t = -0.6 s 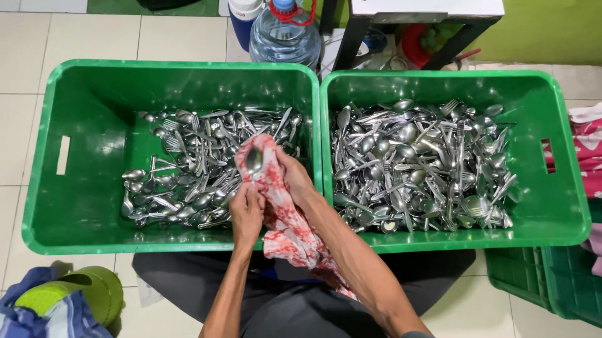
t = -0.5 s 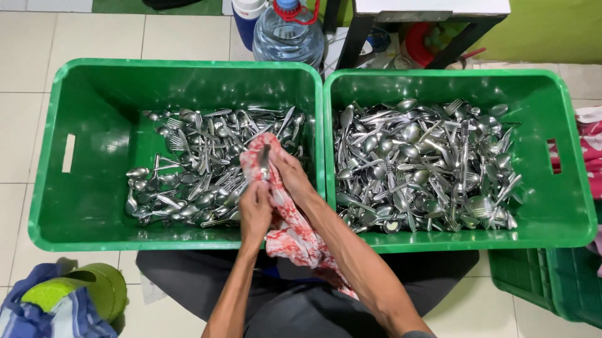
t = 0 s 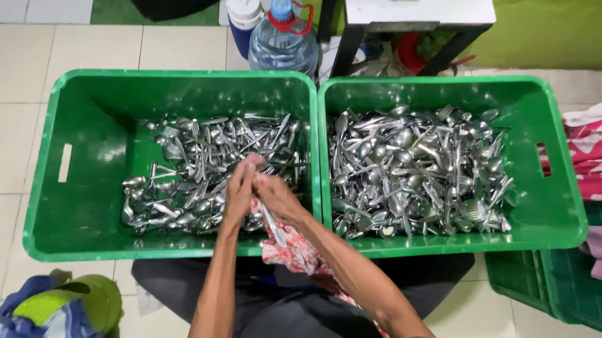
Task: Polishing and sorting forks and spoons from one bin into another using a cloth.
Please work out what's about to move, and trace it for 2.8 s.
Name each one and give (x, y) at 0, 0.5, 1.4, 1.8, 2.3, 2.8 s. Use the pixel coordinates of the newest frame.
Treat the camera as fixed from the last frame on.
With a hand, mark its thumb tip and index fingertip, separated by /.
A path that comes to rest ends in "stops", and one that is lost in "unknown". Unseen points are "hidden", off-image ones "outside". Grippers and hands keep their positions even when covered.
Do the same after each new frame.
metal spoon: (265, 212) (231, 195) (221, 179) (227, 184) (247, 209) (221, 180)
left hand: (254, 165)/(264, 159) (193, 157)/(214, 154) (199, 151)/(210, 152) (204, 147)/(200, 140) (229, 156)/(261, 151) (191, 171)/(205, 169)
right hand: (254, 187)/(251, 194) (258, 183)/(255, 185) (251, 202)/(249, 189) (243, 203)/(244, 217) (246, 178)/(244, 165) (239, 197)/(240, 199)

